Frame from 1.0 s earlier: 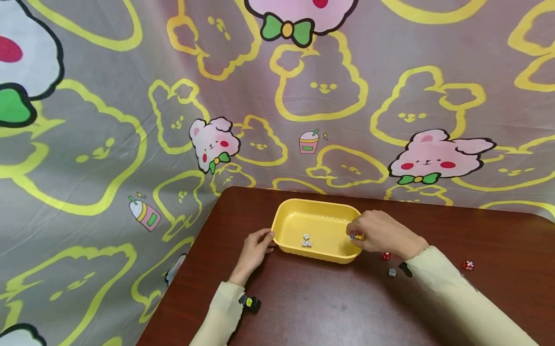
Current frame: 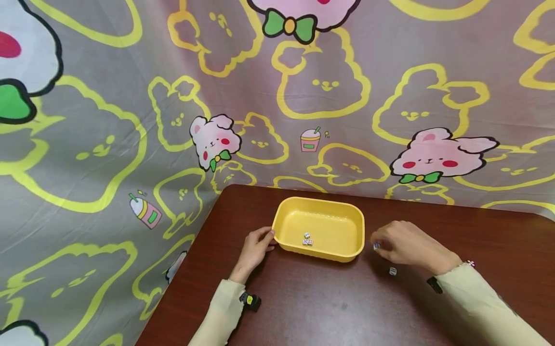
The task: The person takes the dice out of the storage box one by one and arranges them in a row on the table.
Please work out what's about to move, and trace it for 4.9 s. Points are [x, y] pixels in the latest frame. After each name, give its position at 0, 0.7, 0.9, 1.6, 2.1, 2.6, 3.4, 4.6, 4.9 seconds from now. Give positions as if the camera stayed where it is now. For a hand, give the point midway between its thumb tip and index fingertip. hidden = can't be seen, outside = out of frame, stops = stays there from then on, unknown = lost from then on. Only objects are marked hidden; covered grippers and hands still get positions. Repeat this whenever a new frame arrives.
white die: [376, 247] [395, 259] [400, 263] [405, 269] [406, 270] [407, 270] [408, 270] hidden hidden
right hand: [377, 252] [394, 264] [400, 268] [406, 274] [402, 272] [395, 265] [371, 249] [336, 234] [332, 233]

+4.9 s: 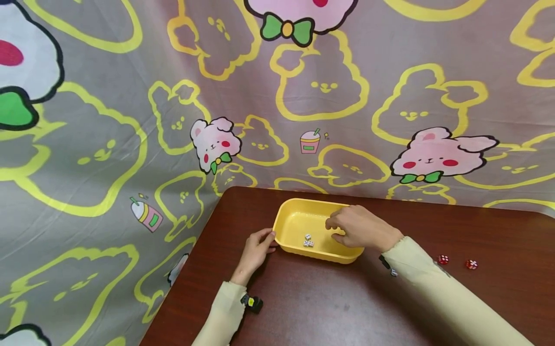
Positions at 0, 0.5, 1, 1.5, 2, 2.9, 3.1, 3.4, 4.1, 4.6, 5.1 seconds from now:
right hand: [333, 234] [326, 231] [322, 229] [317, 229] [312, 228] [307, 230] [307, 231] [309, 235] [310, 238] [310, 238] [305, 237]

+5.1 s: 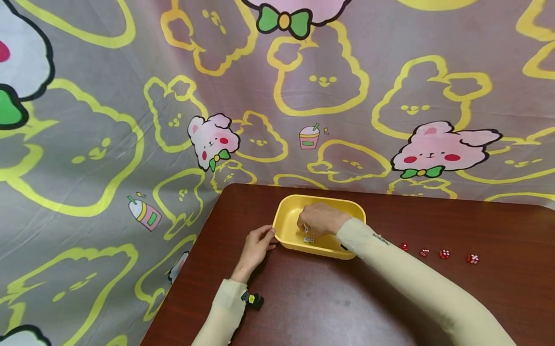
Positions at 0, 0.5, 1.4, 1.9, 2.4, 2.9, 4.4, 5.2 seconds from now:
white die: [307, 230] [307, 227] [317, 225] [328, 226] [340, 228] [353, 231] [402, 249] [421, 260]
right hand: [305, 234] [307, 231] [316, 230] [328, 231] [339, 232] [354, 235] [406, 253] [423, 266]

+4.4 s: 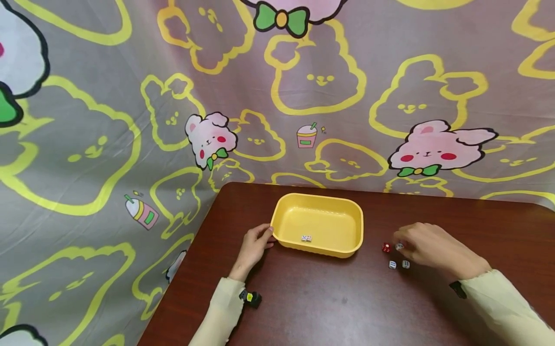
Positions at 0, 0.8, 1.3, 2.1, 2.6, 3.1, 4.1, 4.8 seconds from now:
white die: [399, 247] [417, 258] [421, 262] stops
right hand: [403, 251] [419, 264] [424, 267] [425, 268] [420, 264] [406, 254] [371, 241] [338, 239]

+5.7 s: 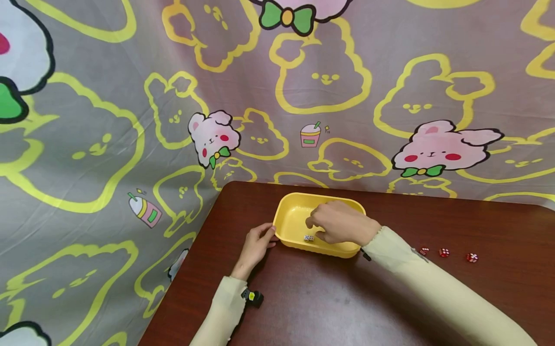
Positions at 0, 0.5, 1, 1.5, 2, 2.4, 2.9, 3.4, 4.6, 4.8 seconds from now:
white die: [306, 238] [306, 238] [306, 238] [306, 238] [306, 238] [306, 238] hidden hidden [303, 226] [306, 224]
right hand: [314, 233] [311, 228] [308, 226] [304, 226] [304, 231] [305, 234] [306, 237] [307, 237] [309, 231] [312, 229]

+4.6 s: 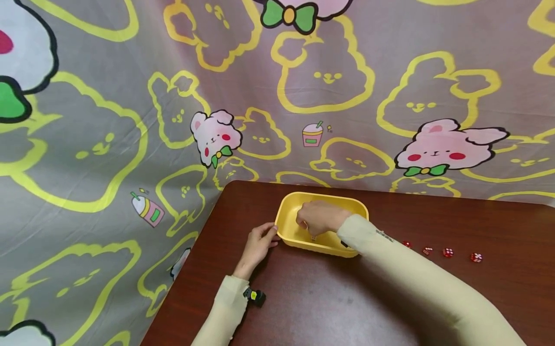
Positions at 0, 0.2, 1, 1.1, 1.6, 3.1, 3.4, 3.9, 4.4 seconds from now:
white die: [305, 226] [309, 224] [329, 226] [331, 227] [350, 230] [423, 251] [443, 256] [453, 265] hidden
right hand: [311, 231] [315, 228] [332, 228] [334, 229] [350, 233] [424, 257] [442, 263] [454, 270] [450, 272]

